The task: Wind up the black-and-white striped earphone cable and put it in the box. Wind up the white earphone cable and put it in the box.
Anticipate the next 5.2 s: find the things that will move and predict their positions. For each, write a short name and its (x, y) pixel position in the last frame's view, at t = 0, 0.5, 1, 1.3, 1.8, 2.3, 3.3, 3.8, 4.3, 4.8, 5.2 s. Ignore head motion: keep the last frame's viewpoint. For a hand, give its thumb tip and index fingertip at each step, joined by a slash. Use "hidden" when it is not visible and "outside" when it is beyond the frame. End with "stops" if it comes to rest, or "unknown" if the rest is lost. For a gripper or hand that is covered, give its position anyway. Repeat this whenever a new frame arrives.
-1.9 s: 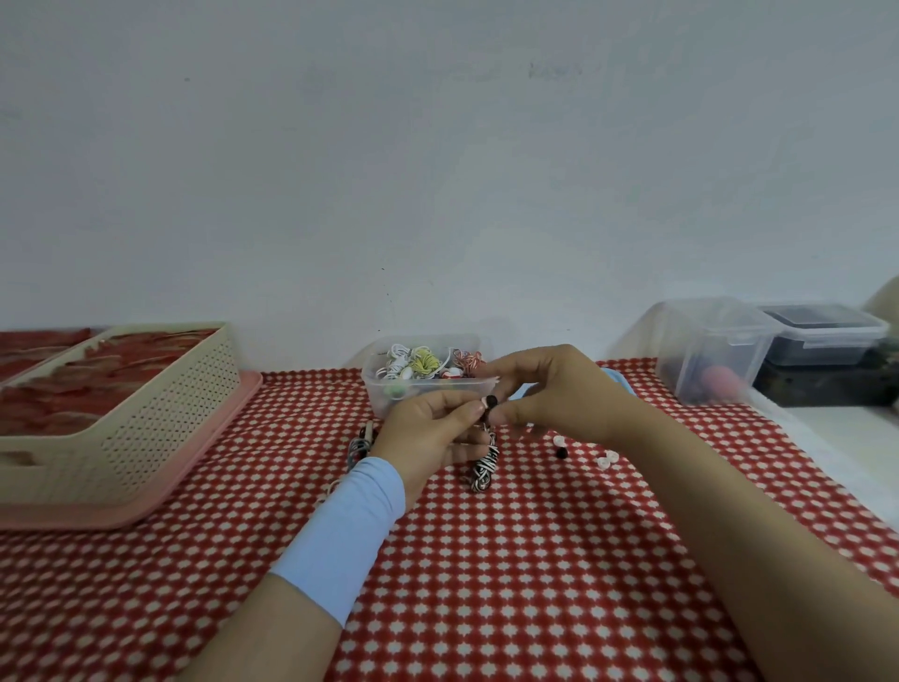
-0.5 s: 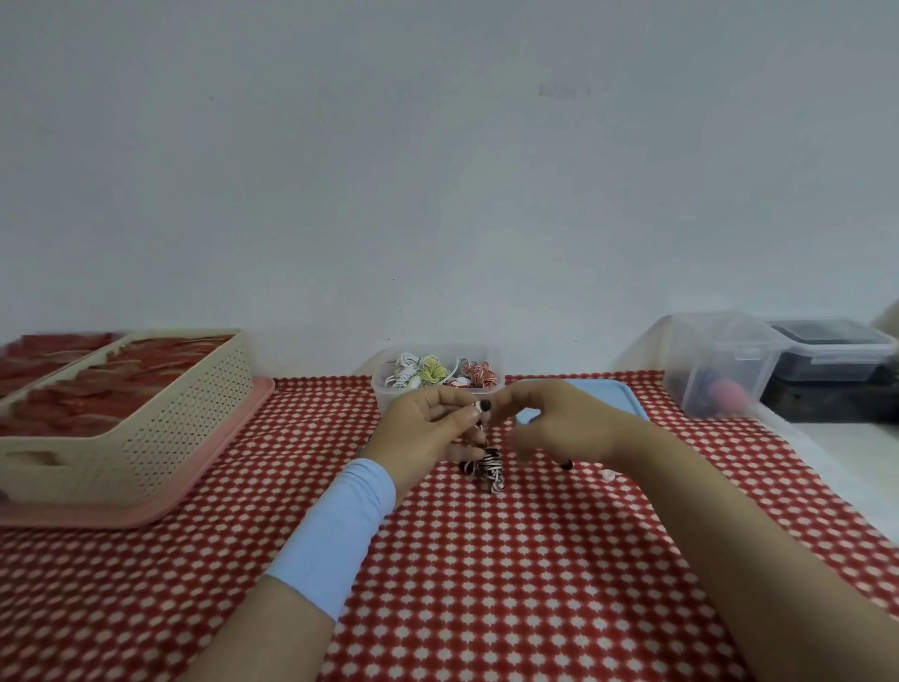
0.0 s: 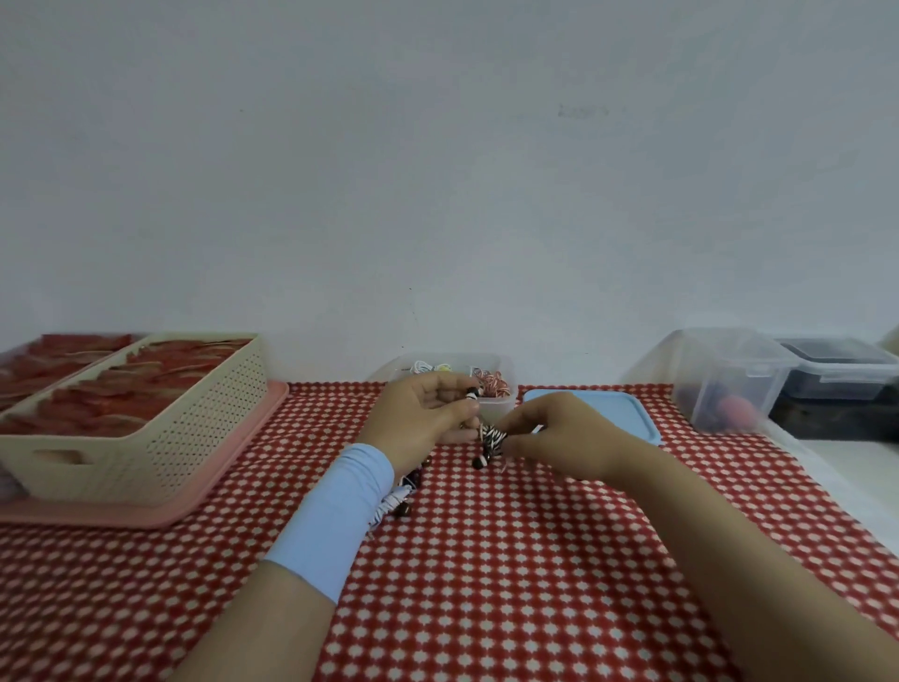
black-and-white striped earphones: (489, 440) (463, 370) hidden hidden hidden hidden hidden hidden hidden hidden hidden
white earphones: (388, 508) (388, 508) (388, 508) (388, 508) (388, 508) (388, 508) (391, 476) (403, 454) (380, 415) (380, 439) (362, 440)
light blue earphones: hidden (396, 482) (396, 482) (396, 482) (387, 487) (393, 490) (411, 457) (429, 451) (392, 459) (398, 496) (387, 488)
left hand: (476, 411)/(481, 391) (446, 357)/(444, 348) (436, 383)/(446, 389) (399, 414)/(395, 421) (391, 482)/(397, 448) (381, 450)/(381, 434) (400, 455)/(393, 453) (401, 464)/(410, 428) (380, 417)/(394, 401) (376, 440)/(387, 451) (364, 439)/(376, 449)
right hand: (501, 443)/(492, 445) (485, 354)/(480, 346) (488, 373)/(474, 380) (434, 428)/(403, 440) (420, 478)/(401, 448) (409, 483)/(386, 439) (422, 394)/(414, 398) (432, 478)/(417, 437) (387, 435)/(373, 424) (395, 453)/(396, 468) (392, 460)/(412, 449)

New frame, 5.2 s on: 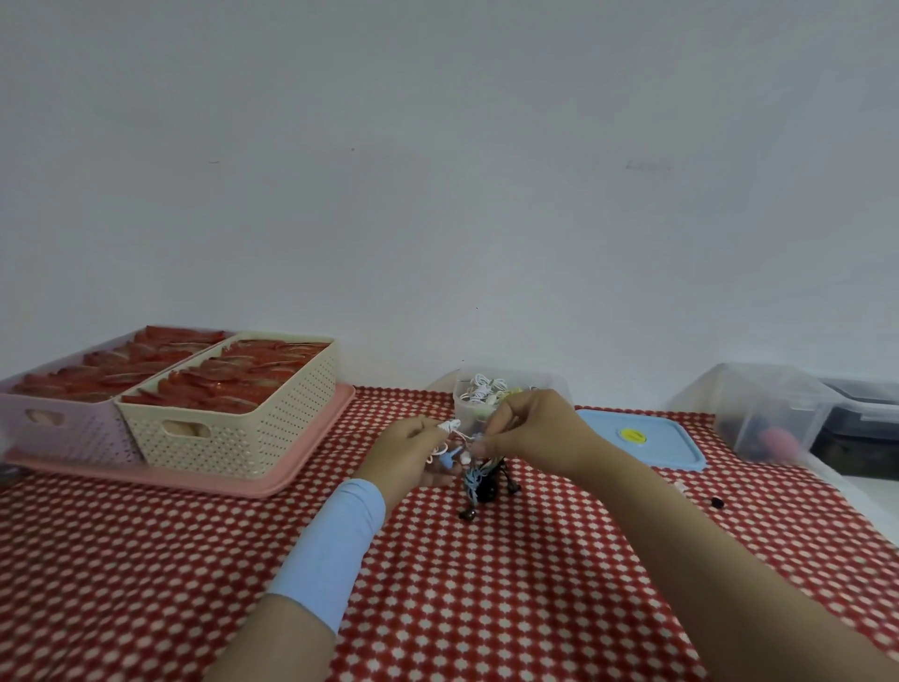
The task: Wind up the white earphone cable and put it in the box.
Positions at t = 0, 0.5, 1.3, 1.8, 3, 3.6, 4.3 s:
white earphones: (448, 433) (456, 412) (567, 520) (562, 521) (574, 473) (579, 470) (579, 487)
light blue earphones: (466, 478) (462, 518) hidden hidden hidden hidden hidden
white ear tip: hidden hidden hidden (682, 493) (599, 428) (600, 428) (599, 440)
left hand: (445, 434)/(455, 443) (447, 411)/(464, 414) (571, 492)/(563, 485) (597, 491)/(597, 482) (575, 426)/(592, 418) (589, 428)/(597, 426) (593, 441)/(603, 444)
right hand: (472, 453)/(490, 446) (458, 429)/(465, 424) (624, 468)/(625, 477) (694, 505)/(675, 492) (605, 426)/(592, 418) (606, 426)/(590, 424) (601, 439)/(588, 441)

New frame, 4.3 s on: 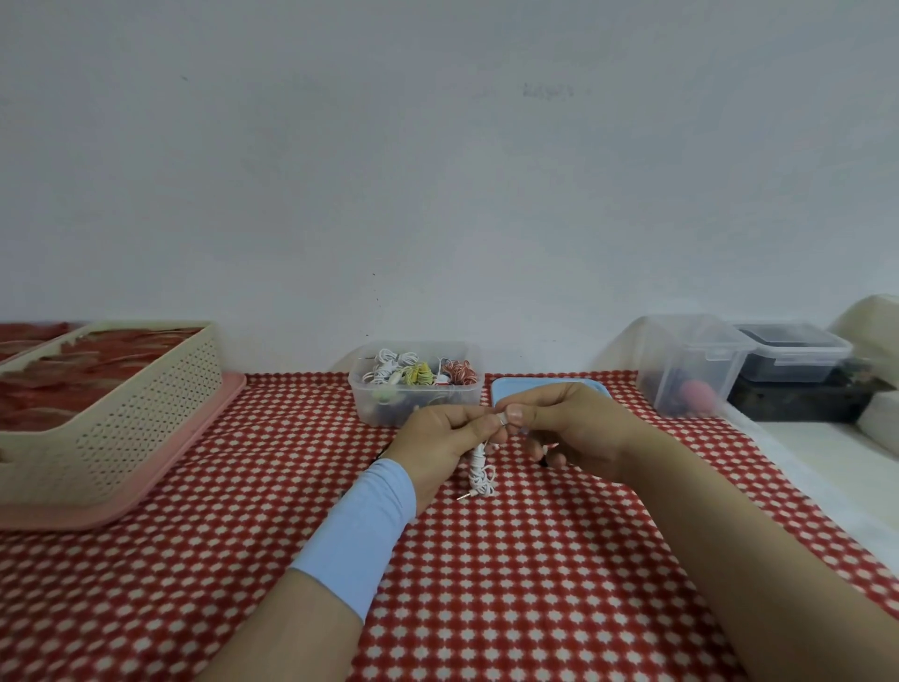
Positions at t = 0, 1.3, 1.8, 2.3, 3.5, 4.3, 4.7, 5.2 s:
white earphones: (480, 471) (480, 473) (489, 462) (492, 455) (486, 463) (484, 462) (484, 456) (491, 456)
white ear tip: (576, 464) (576, 464) (576, 464) hidden hidden (505, 406) stops
left hand: (497, 418)/(508, 420) (503, 422)/(510, 418) (496, 410)/(509, 408) (497, 406)/(501, 406) (495, 411)/(512, 415) (488, 407)/(498, 403) (489, 405)/(500, 406) (492, 409)/(505, 410)
right hand: (504, 414)/(490, 418) (510, 420)/(497, 422) (505, 400)/(493, 406) (515, 427)/(503, 423) (566, 462)/(557, 451) (516, 403)/(506, 398) (513, 411)/(497, 410) (509, 411)/(496, 407)

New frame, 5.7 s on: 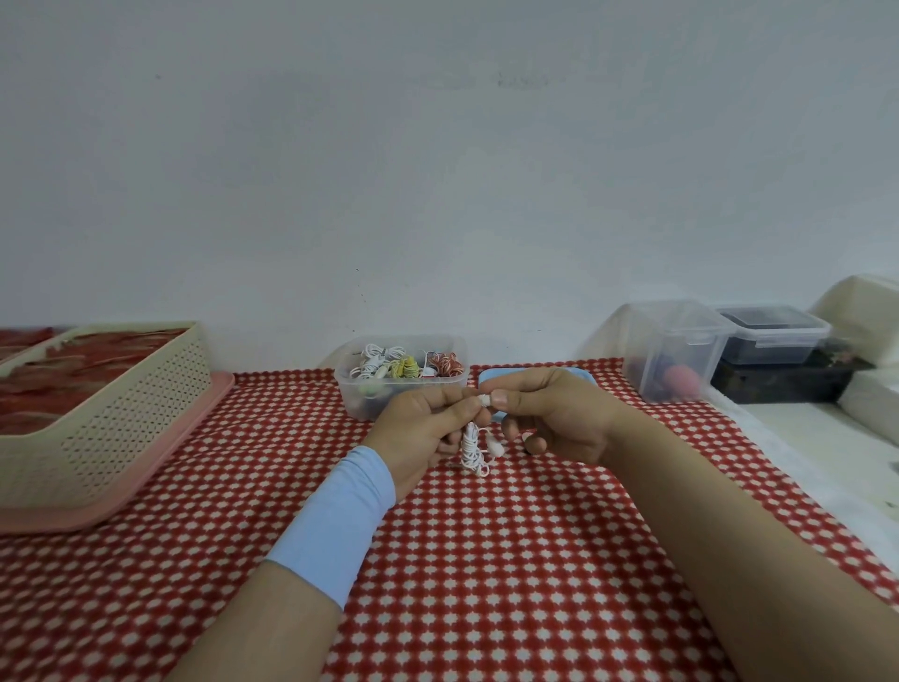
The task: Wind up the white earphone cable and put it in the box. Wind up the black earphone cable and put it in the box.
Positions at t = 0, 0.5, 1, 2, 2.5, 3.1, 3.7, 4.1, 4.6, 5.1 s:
white earphones: (473, 450) (471, 446) (471, 444) (485, 452) (481, 451) (460, 404) (373, 361) stops
black earphones: hidden hidden hidden hidden hidden (384, 468) (384, 468) (384, 468) (381, 467) (445, 408)
left hand: (476, 401)/(488, 401) (473, 401)/(480, 392) (471, 397)/(480, 393) (475, 402)/(490, 397) (471, 403)/(484, 403) (443, 351)/(443, 348) (354, 362)/(355, 360) (357, 363)/(370, 366) (369, 445)/(360, 454) (424, 400)/(435, 373)
right hand: (489, 402)/(471, 399) (483, 400)/(476, 394) (484, 379)/(470, 381) (486, 400)/(472, 399) (481, 400)/(469, 394) (457, 397)/(454, 401) (379, 362)/(385, 325) (376, 367)/(375, 369) (388, 447)/(363, 440) (434, 377)/(428, 370)

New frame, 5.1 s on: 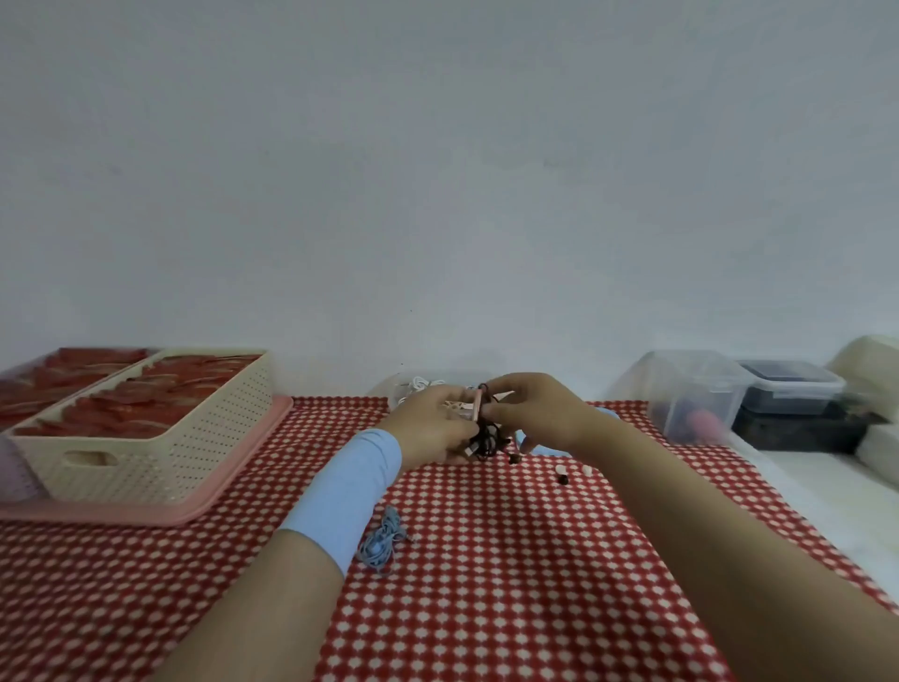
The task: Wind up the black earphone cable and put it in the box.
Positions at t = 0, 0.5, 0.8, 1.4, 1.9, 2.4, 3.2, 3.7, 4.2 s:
black earphones: (486, 437) (499, 490) (480, 504) (487, 508) (491, 487) (496, 488) (491, 496) (491, 501) (487, 503)
black ear tip: (562, 480) (562, 480) (562, 480) (537, 455) (516, 434) (512, 437) (509, 447) stops
left hand: (475, 429)/(484, 405) (500, 471)/(493, 485) (490, 456)/(493, 446) (512, 455)/(526, 454) (492, 436)/(504, 430) (500, 437)/(511, 440) (500, 446)/(513, 447) (503, 450)/(514, 451) (501, 452)/(512, 454)
right hand: (483, 409)/(476, 402) (529, 458)/(523, 467) (562, 456)/(548, 454) (563, 465)/(554, 468) (519, 438)/(509, 433) (519, 435)/(506, 440) (513, 452)/(502, 453) stops

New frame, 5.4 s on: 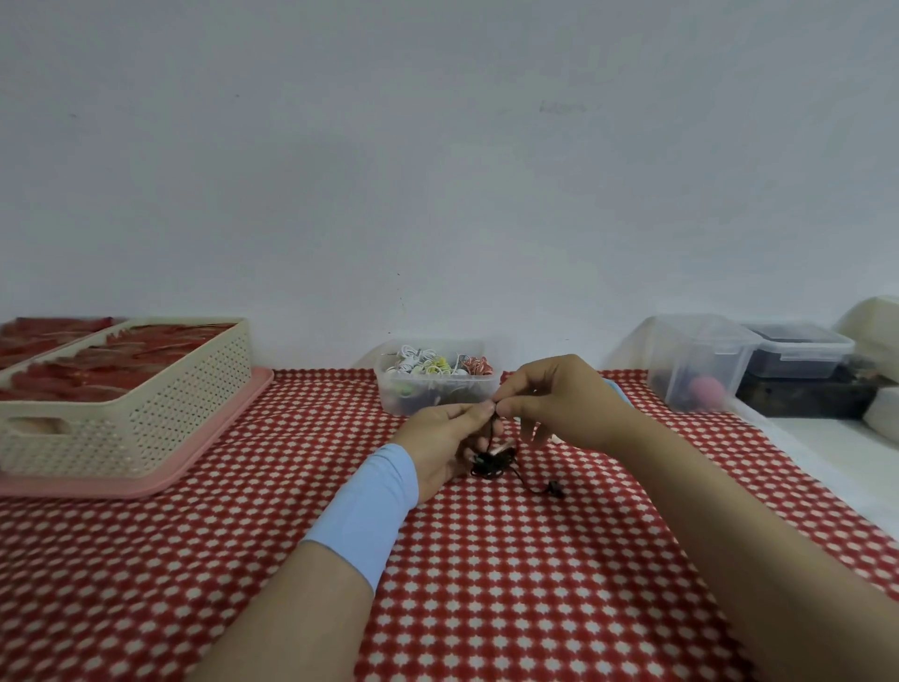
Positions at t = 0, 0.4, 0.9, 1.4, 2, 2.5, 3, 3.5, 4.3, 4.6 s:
black ear tip: (496, 409) (503, 407) (515, 412) (514, 410) (514, 402) hidden hidden hidden hidden hidden
black ear tip: hidden hidden hidden hidden hidden (648, 453) hidden hidden (519, 388) (514, 394)
left hand: (494, 407)/(507, 417) (497, 417)/(504, 405) (509, 425)/(514, 413) (511, 425)/(512, 406) (508, 408)/(517, 415) (510, 412)/(523, 406) (518, 423)/(501, 423) (543, 416)/(537, 413) (501, 392)/(515, 381) (502, 393)/(514, 391)
right hand: (503, 406)/(500, 405) (512, 398)/(495, 399) (518, 415)/(505, 413) (519, 412)/(510, 410) (522, 405)/(515, 403) (578, 395)/(573, 400) (623, 434)/(617, 417) (560, 434)/(552, 441) (523, 387)/(511, 393) (518, 394)/(505, 397)

